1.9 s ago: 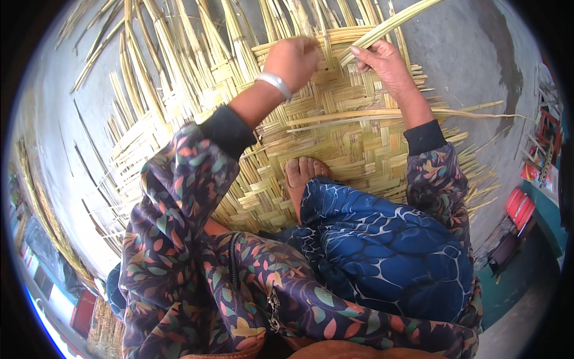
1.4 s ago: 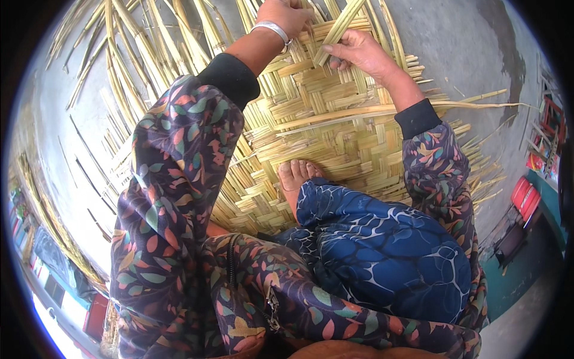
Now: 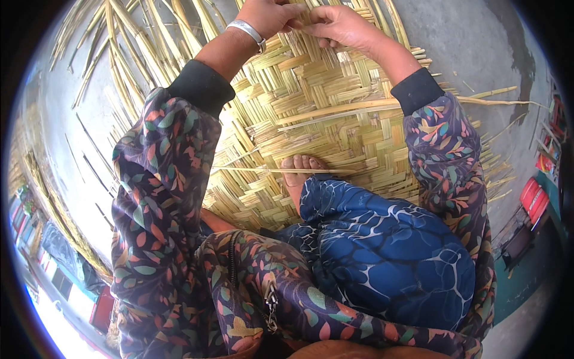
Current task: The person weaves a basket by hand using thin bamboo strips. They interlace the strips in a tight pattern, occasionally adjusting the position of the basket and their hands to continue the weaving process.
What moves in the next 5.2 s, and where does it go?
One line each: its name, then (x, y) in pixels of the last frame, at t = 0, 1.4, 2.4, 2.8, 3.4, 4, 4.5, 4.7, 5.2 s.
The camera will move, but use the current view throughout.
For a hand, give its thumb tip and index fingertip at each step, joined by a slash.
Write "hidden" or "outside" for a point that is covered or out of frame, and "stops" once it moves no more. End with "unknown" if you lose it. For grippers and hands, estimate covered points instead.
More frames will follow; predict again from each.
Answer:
wide flat bamboo strip: (309, 13) (319, 49) hidden hidden hidden hidden hidden hidden hidden
band of split bamboo strips: hidden (351, 23) (330, 20) (332, 20) (346, 15) (331, 2) (321, 9) (316, 9) outside
left hand: (304, 6)/(298, 13) (348, 4)/(324, 9) (299, 14)/(303, 12) (300, 16)/outside (333, 25)/(319, 17) (328, 12)/(316, 11) (323, 15)/(312, 11) (321, 12)/(306, 12) (313, 6)/(301, 10)
right hand: (305, 32)/(311, 33) (331, 37)/(331, 42) (342, 19)/(343, 23) (363, 14)/(359, 16) (374, 11)/(360, 13) outside outside outside outside

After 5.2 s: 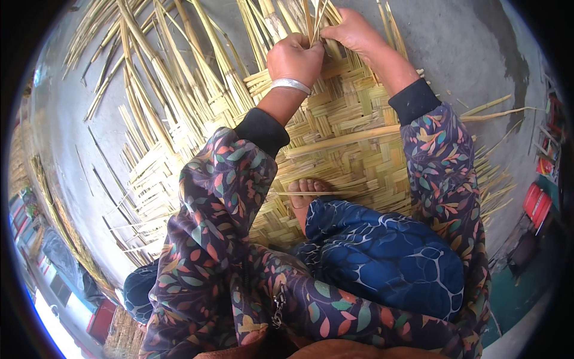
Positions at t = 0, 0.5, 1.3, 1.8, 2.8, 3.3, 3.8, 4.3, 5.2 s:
band of split bamboo strips: (315, 32) (313, 31) (313, 34) (316, 27) (326, 65) hidden hidden hidden hidden
long thin greenish bamboo strip: hidden hidden hidden hidden hidden hidden (255, 173) (247, 176) (208, 149)
left hand: (319, 44)/(308, 47) (324, 44)/(315, 52) (323, 50)/(314, 51) (319, 46)/(313, 47) (327, 79)/(317, 55) (234, 181)/(239, 164) (231, 186)/(233, 179) (208, 186)/(203, 187) (168, 188)/(170, 183)
right hand: (324, 37)/(313, 29) (322, 31)/(322, 24) (324, 44)/(315, 30) (324, 56)/(312, 41) (355, 45)/(366, 15) (357, 131)/(350, 120) (254, 166)/(240, 154) (287, 171)/(290, 165) (270, 133)/(266, 117)

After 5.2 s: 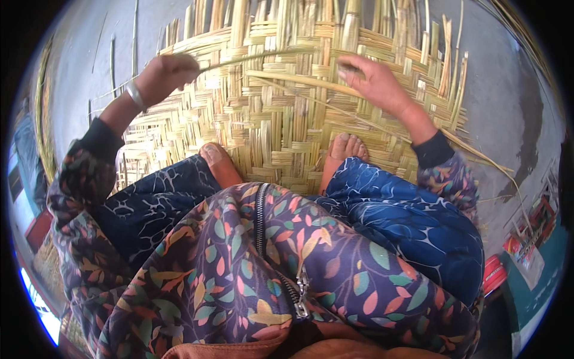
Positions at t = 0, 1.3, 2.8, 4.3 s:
long thin greenish bamboo strip: (265, 54) (249, 26) (174, 45) (90, 84)
left hand: (194, 73)/(197, 71) (151, 49)/(153, 49) (128, 133)/(129, 131) (138, 123)/(134, 117)
right hand: (342, 73)/(340, 58) (410, 47)/(405, 47) (279, 15)/(294, 25) (177, 116)/(189, 118)

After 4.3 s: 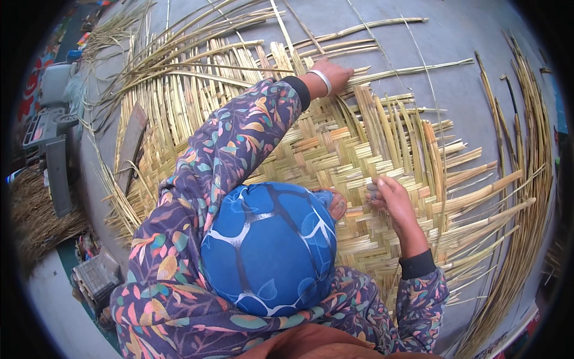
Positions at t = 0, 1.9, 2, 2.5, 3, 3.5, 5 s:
small bunch of narrow bamboo strips: (386, 74) (380, 77) (380, 76) (376, 73) (372, 74) (370, 76) (435, 264)
left hand: (339, 87)/(343, 78) (332, 88)/(330, 84) (333, 87)/(330, 83) (332, 84)/(330, 81) (333, 84)/(331, 83) (336, 88)/(330, 85) (426, 279)/(422, 272)
right hand: (380, 181)/(373, 180) (362, 74)/(354, 77) (362, 74)/(355, 77) (366, 73)/(358, 76) (363, 76)/(354, 80) (363, 76)/(354, 79) (442, 294)/(441, 277)

